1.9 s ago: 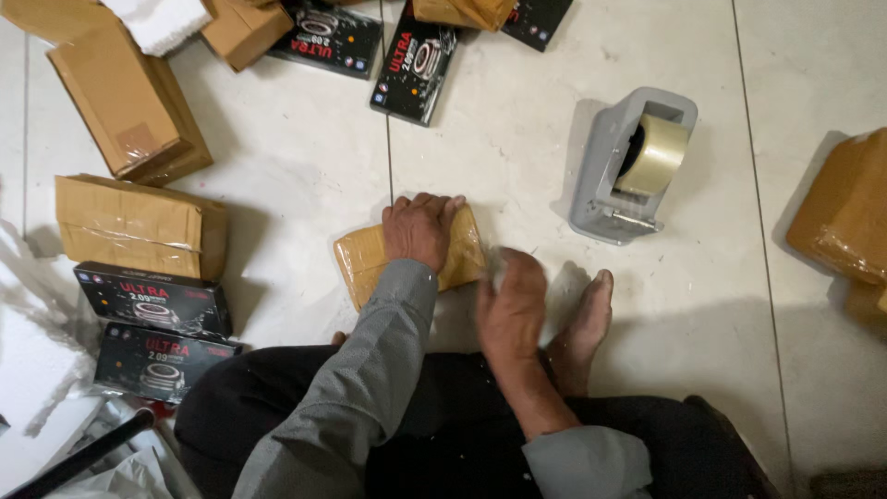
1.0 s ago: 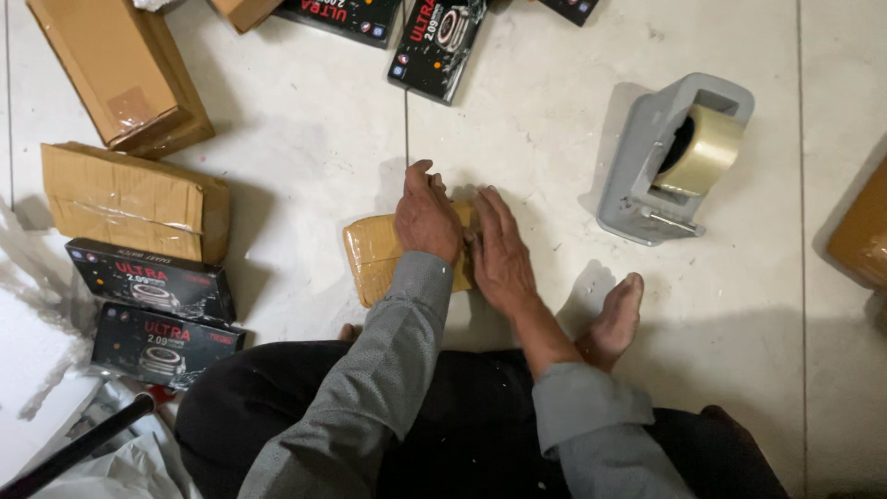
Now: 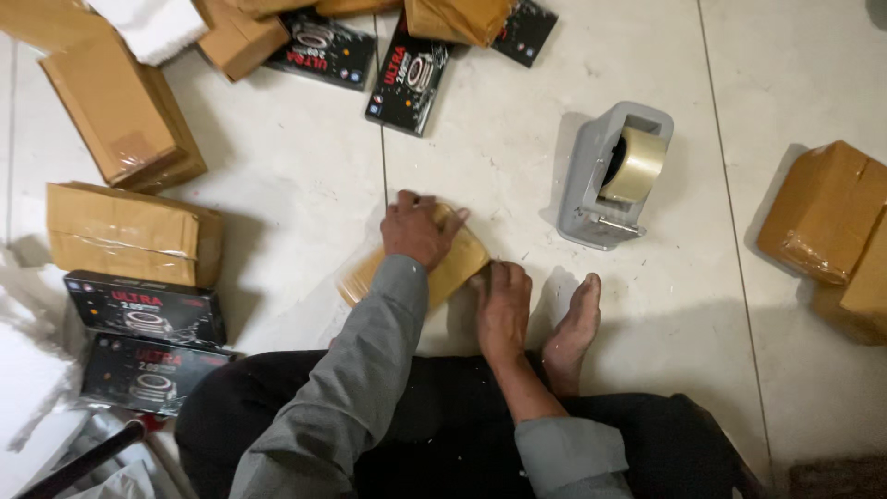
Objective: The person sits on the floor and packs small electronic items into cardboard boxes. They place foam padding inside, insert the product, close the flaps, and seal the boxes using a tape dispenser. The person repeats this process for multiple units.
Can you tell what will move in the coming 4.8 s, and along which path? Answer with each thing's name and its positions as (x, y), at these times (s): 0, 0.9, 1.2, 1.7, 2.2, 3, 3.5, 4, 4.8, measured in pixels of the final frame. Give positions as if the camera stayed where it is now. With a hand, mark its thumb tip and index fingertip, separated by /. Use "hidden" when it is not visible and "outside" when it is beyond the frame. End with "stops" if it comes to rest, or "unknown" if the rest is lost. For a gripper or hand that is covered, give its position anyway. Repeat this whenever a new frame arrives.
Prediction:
tape-wrapped yellow-brown cardboard box: (416, 266) outside outside outside outside (450, 437) (475, 425) (476, 418) (482, 404)
left hand: (463, 214)/(430, 199) (420, 442)/(441, 410) (429, 461)/(438, 422) (358, 447)/(420, 436) (362, 472)/(408, 456) (387, 402)/(373, 375) (443, 400)/(416, 370) (401, 380)/(412, 367) (408, 366)/(414, 355)
right hand: (480, 278)/(493, 259) (468, 434)/(448, 423) (432, 472)/(429, 451) (459, 466)/(444, 440) (461, 489)/(465, 428) (539, 402)/(538, 356) (519, 379)/(549, 338) (510, 373)/(556, 324) (536, 362)/(560, 313)

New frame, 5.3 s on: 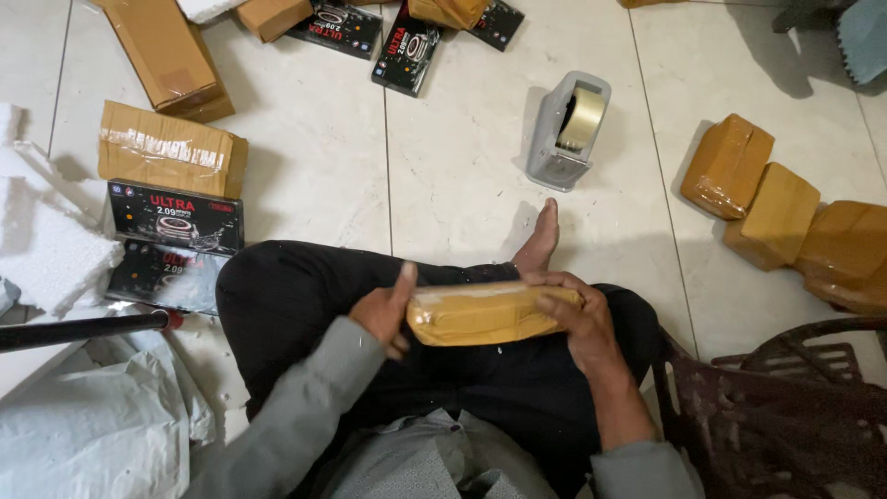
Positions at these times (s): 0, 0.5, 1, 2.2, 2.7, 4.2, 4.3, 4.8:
tape-wrapped yellow-brown cardboard box: (492, 313) (481, 313) (474, 310) (466, 307) (467, 300) (459, 260) (473, 263) (447, 214)
left hand: (405, 273)/(415, 308) (467, 360)/(451, 299) (478, 333)/(464, 265) (441, 263)/(424, 225) (433, 229)/(439, 233) (435, 230)/(407, 228) (440, 224)/(410, 221) (427, 206)/(402, 204)
right hand: (540, 299)/(530, 279) (494, 311)/(495, 280) (483, 318)/(491, 280) (511, 267)/(510, 235) (504, 254)/(499, 230) (479, 233)/(510, 190) (441, 242)/(459, 199) (567, 196)/(554, 203)

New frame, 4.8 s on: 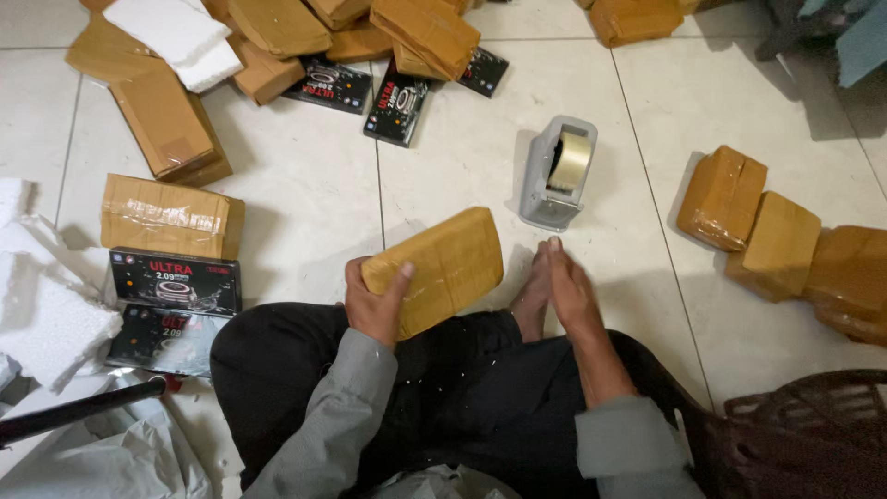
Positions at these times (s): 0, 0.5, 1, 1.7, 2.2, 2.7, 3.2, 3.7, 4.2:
tape-wrapped yellow-brown cardboard box: (434, 272) (524, 272) (822, 214) hidden hidden hidden hidden hidden hidden
left hand: (412, 267)/(389, 263) (432, 340)/(404, 290) (418, 321)/(389, 316) stops
right hand: (555, 245)/(545, 247) (567, 273)/(565, 263) (779, 230)/(766, 234) (502, 274)/(503, 262) (492, 282)/(496, 269) (489, 284)/(494, 273) (485, 290)/(491, 279) (481, 295)/(488, 283) (481, 298)/(488, 282)

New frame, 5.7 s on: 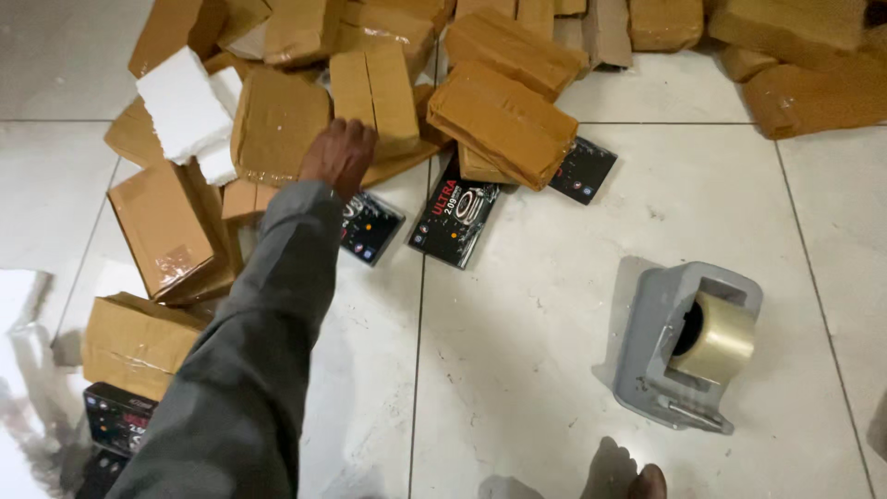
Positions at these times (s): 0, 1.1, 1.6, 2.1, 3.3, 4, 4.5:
brown cardboard box with split flaps: (374, 100) outside outside outside outside outside outside
left hand: (362, 148)/(364, 136) (524, 494)/(482, 441) outside/(499, 440) outside/(505, 450) outside/(530, 450) outside/(519, 461) outside/(506, 473)
right hand: (580, 423)/(596, 397) outside/(588, 450) outside/(604, 431) outside/(602, 439) outside/(599, 421) outside/(570, 454) outside/(568, 451)

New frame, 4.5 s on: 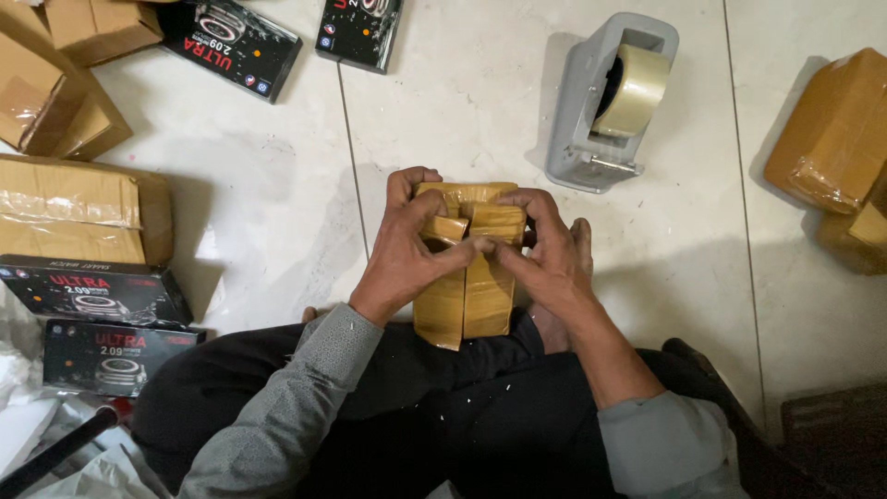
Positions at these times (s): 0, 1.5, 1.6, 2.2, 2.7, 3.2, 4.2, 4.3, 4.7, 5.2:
brown cardboard box with split flaps: (467, 263) (456, 235) (452, 240) (447, 238) (461, 233) (470, 225) (477, 223) (486, 230) (486, 230) (477, 235)
left hand: (474, 242)/(447, 221) (387, 199)/(378, 173) (370, 195)/(347, 146) (394, 183)/(382, 188) (400, 190)/(392, 197) (396, 200)/(412, 170) (396, 234)/(366, 202) (413, 228)/(366, 190) (416, 208)/(407, 194) (414, 205)/(404, 209)
right hand: (492, 248)/(505, 201) (524, 232)/(540, 221) (522, 226)/(536, 217) (517, 222)/(542, 183) (501, 258)/(492, 214) (497, 254)/(493, 222) (523, 275)/(505, 203) (531, 283)/(488, 228) (462, 264)/(431, 209) (430, 259)/(436, 206)

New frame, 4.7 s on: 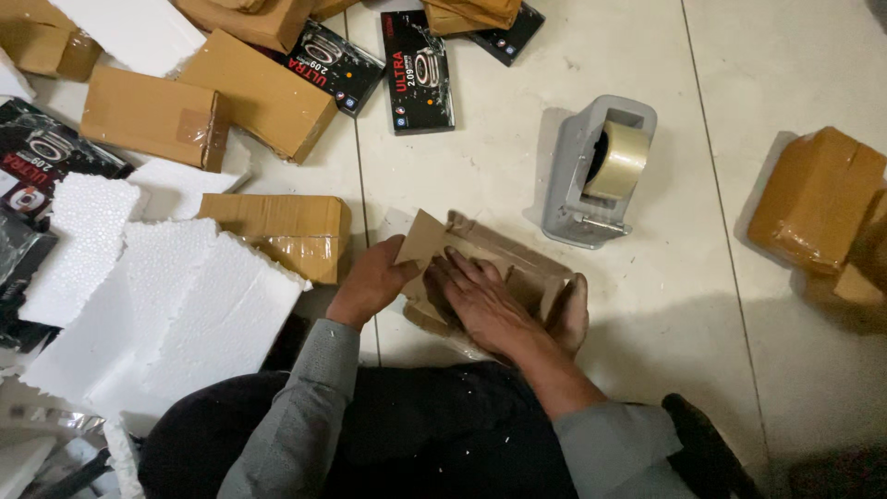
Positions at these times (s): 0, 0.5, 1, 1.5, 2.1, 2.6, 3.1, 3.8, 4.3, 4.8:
brown cardboard box with split flaps: (484, 284) (476, 289) (476, 291) (454, 264) (439, 290) (417, 296) (453, 237) (449, 231) (409, 242) (450, 221)
left hand: (419, 263)/(412, 250) (418, 261)/(409, 264) (422, 269)/(420, 263) (380, 254)/(376, 238) (444, 318)/(447, 245) (456, 270)/(474, 269) (417, 248)/(453, 232) (437, 237)/(460, 233) (485, 274)/(494, 255) (509, 291)/(493, 251)
right hand: (461, 316)/(433, 265) (431, 311)/(438, 262) (425, 319)/(426, 272) (487, 296)/(528, 240) (507, 275)/(504, 259) (481, 296)/(481, 266) (466, 318)/(466, 269) (465, 316)/(475, 254) (494, 292)/(508, 237) (520, 267)/(513, 255)

